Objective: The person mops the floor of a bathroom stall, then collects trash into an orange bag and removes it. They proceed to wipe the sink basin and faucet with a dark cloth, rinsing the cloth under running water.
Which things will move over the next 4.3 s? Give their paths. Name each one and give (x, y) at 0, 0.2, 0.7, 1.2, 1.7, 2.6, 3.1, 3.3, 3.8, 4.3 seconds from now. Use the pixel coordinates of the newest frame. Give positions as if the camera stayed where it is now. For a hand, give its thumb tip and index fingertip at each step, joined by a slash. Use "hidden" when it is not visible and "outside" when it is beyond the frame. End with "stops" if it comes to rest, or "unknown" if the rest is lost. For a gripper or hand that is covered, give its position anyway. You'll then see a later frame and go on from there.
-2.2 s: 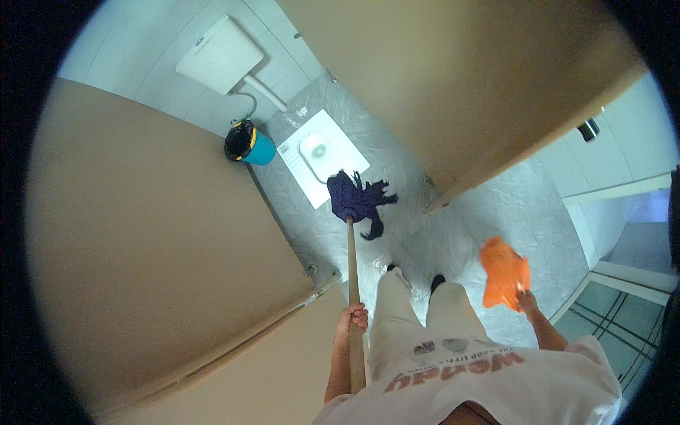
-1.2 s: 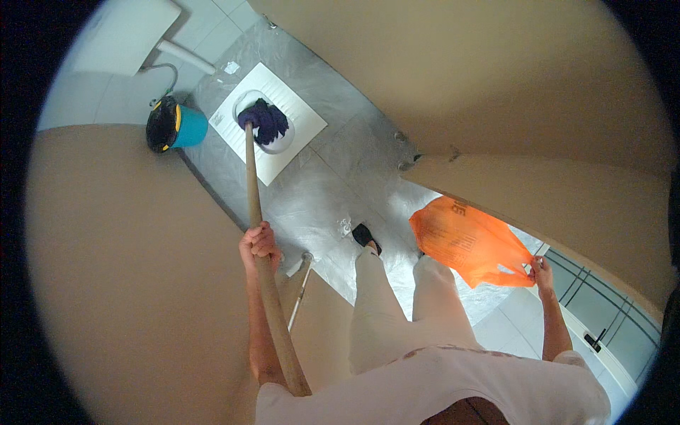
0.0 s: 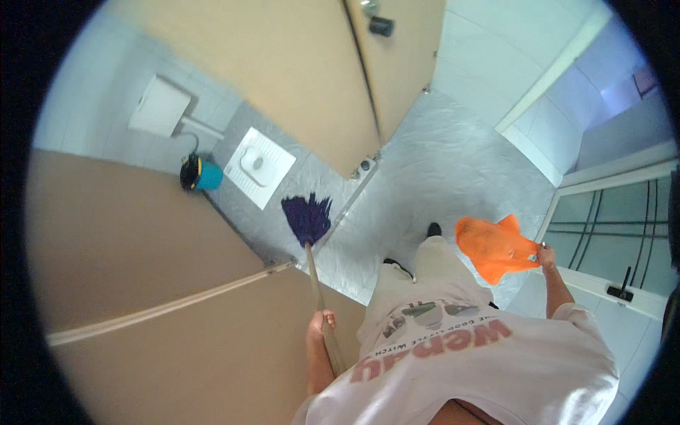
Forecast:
purple mop with wooden handle: (311, 260) (323, 275) (403, 251) (418, 224) (502, 164) (447, 352) (412, 386) (430, 371) (506, 241) (538, 127)
orange plastic bag: (494, 246) (495, 262) (525, 225) (548, 210) (559, 205) (550, 216) (554, 217) (559, 207) (576, 186) (587, 127)
left hand: (330, 310)/(329, 314) (334, 324)/(337, 326) (411, 297)/(407, 303) (424, 252)/(420, 257) (513, 200)/(510, 202) (478, 367)/(480, 368) (435, 391)/(436, 394) (451, 389)/(449, 394) (520, 316)/(522, 318) (547, 152)/(548, 154)
right hand: (538, 246)/(538, 247) (530, 252)/(529, 253) (549, 231)/(547, 232) (580, 213)/(579, 217) (583, 204)/(582, 207) (586, 192)/(587, 197) (597, 186)/(597, 190) (594, 186)/(594, 191) (593, 185)/(594, 189) (603, 121)/(605, 124)

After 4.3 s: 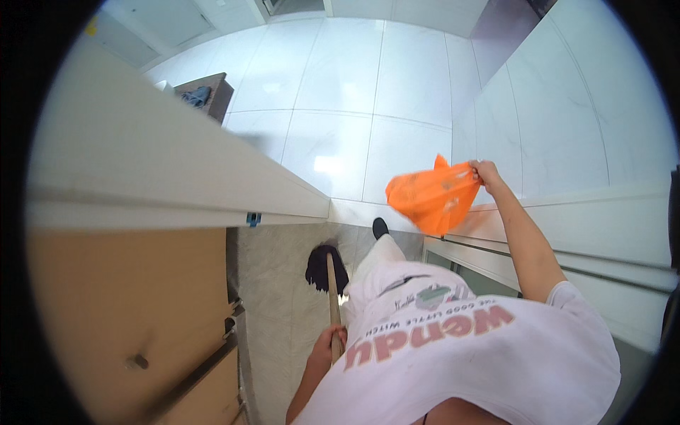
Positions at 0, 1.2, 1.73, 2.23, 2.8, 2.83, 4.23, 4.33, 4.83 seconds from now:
purple mop with wooden handle: (333, 285) (325, 103) (284, 55) (223, 54) (187, 66) (189, 62) hidden hidden hidden
orange plastic bag: (433, 198) (418, 47) (322, 9) (215, 19) (160, 75) (164, 73) (183, 73) (189, 74) (175, 75)
left hand: (342, 330)/(343, 333) (325, 92)/(325, 94) (298, 48)/(299, 49) (239, 39)/(239, 40) (197, 47)/(203, 51) (194, 49)/(200, 52) (191, 57)/(192, 60) (196, 57)/(197, 60) (181, 61)/(183, 61)
right hand: (468, 161)/(471, 167) (436, 38)/(438, 38) outside (220, 10)/(223, 10) (175, 54)/(173, 64) (178, 53)/(175, 65) (132, 154)/(135, 152) (135, 146)/(138, 146) (140, 139)/(145, 138)

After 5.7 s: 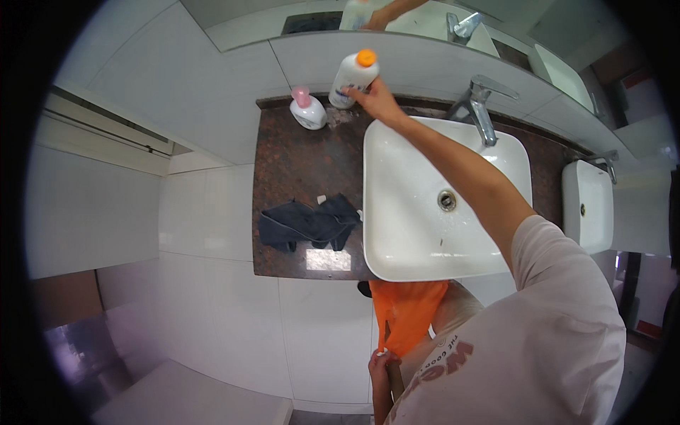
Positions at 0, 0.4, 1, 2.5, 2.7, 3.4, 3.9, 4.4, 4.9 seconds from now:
purple mop with wooden handle: (396, 380) (380, 383) (379, 388) (412, 374) (421, 373) (425, 375) (417, 378) (410, 372) (459, 364)
orange plastic bag: (407, 310) (402, 310) (401, 312) (428, 305) (434, 304) (437, 316) (433, 321) (431, 316) (476, 302)
white bottle with orange cap: (353, 79) (506, 108) (492, 155) (535, 197) (549, 211) (557, 188) (458, 239) (520, 236) (589, 231)
left hand: (387, 353)/(388, 350) (374, 353)/(376, 352) (372, 356)/(374, 357) (403, 345)/(406, 348) (410, 341)/(412, 343) (415, 350)/(417, 351) (410, 352)/(411, 354) (401, 347)/(405, 348) (449, 342)/(456, 340)
right hand: (346, 92)/(354, 71) (497, 99)/(495, 87) (483, 169)/(483, 148) (521, 187)/(521, 180) (543, 214)/(539, 202) (552, 202)/(546, 194) (457, 242)/(452, 223) (518, 245)/(515, 223) (588, 235)/(588, 226)

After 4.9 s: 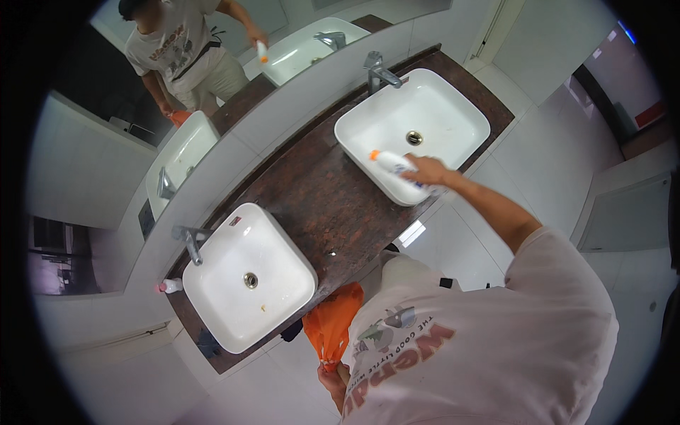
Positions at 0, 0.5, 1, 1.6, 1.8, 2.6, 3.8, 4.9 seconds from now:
purple mop with wooden handle: (344, 375) (358, 364) (359, 363) (359, 363) (357, 361) (367, 373) (283, 344) (276, 348)
orange plastic bag: (331, 322) (340, 315) (345, 311) (344, 309) (344, 310) (346, 317) (307, 347) (302, 357)
white bottle with orange cap: (407, 171) (418, 133) (482, 130) (469, 149) (422, 169) (444, 136) (173, 258) (179, 266)
left hand: (318, 364)/(326, 360) (329, 360)/(337, 352) (327, 354)/(336, 347) (326, 351)/(336, 345) (325, 351)/(336, 346) (334, 364)/(342, 358) (320, 383)/(320, 376) (312, 392)/(315, 390)
right hand: (404, 180)/(406, 165) (410, 131)/(410, 124) (484, 126)/(481, 121) (474, 153)/(470, 146) (430, 170)/(425, 161) (438, 128)/(442, 128) (175, 260)/(171, 249) (199, 333)/(190, 329)

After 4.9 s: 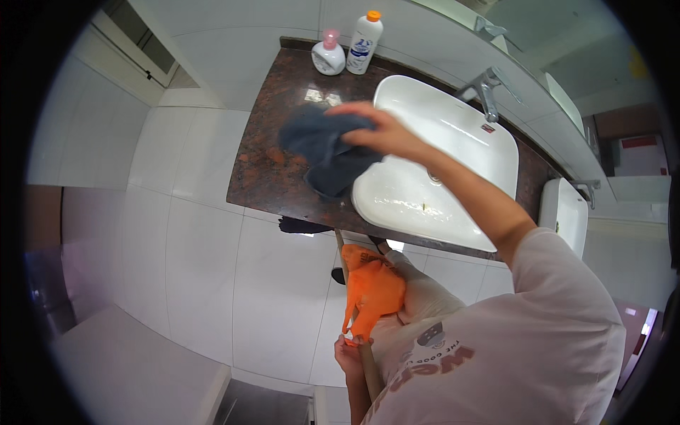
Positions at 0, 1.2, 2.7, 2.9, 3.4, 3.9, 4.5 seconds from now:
purple mop with wooden handle: (341, 250) (384, 353) (381, 352) (380, 352) (384, 348) (381, 337) (379, 339)
orange plastic bag: (372, 289) (389, 288) (393, 282) (390, 285) (392, 282) stops
dark gray cloth: (327, 147) (409, 149) (428, 189) (425, 192) (420, 192) stops
left hand: (339, 338)/(351, 339) (353, 321)/(363, 316) (355, 319)/(364, 314) (355, 322)/(364, 317) (354, 320)/(363, 314) (349, 311)/(359, 304) (349, 311)/(360, 305)
right hand: (348, 140)/(332, 116) (370, 155)/(371, 144) (386, 223)/(376, 216) (399, 229)/(388, 224) (382, 227)/(374, 221) (361, 218)/(357, 210) (355, 205)/(353, 201)

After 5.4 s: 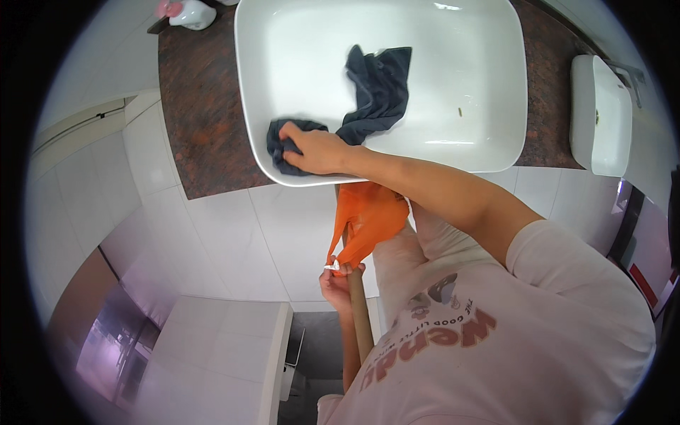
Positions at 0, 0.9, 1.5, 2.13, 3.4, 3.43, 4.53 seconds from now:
purple mop with wooden handle: (358, 301) (358, 298) (360, 296) (362, 294) (359, 290) (358, 293) (376, 291)
dark gray cloth: (356, 117) (341, 45) (352, 14) (314, 21) (349, 40) (352, 39) (458, 99)
left hand: (324, 267)/(336, 264) (328, 265)/(336, 256) (331, 265)/(338, 257) (332, 264)/(342, 254) (331, 259)/(339, 252) (330, 259)/(339, 252) (343, 257)/(351, 248)
right hand: (289, 149)/(289, 130) (310, 11)/(288, 12) outside outside (326, 14)/(308, 10) (315, 15)/(297, 14) (496, 146)/(489, 131)

